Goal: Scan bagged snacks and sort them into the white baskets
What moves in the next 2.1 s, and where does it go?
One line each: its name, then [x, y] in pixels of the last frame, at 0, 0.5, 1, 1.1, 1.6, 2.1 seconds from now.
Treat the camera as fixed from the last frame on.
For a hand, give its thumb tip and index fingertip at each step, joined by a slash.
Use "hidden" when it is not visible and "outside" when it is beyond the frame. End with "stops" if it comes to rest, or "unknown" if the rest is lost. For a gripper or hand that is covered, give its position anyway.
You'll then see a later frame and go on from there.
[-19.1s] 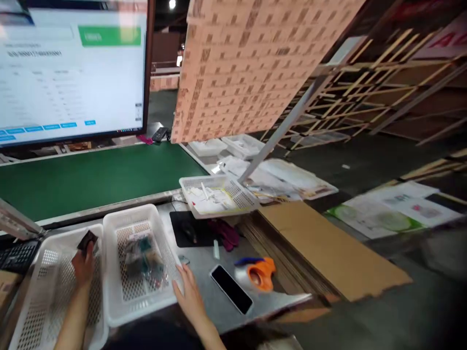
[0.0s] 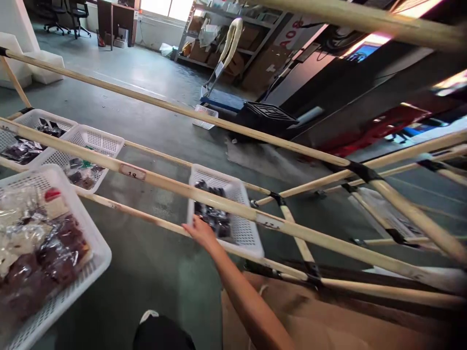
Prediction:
white basket of dark packets: [223, 211] [158, 190] [133, 176] [117, 183] [34, 261] [27, 260]
white basket of green and mixed packets: [84, 162] [84, 162] [84, 162] [84, 162] [100, 154] [105, 149]
right hand: [184, 225]/[187, 221] [172, 208]/[175, 208] [151, 215]/[154, 208] [138, 221]/[142, 213] [102, 181]/[117, 175] [110, 177]/[112, 171]

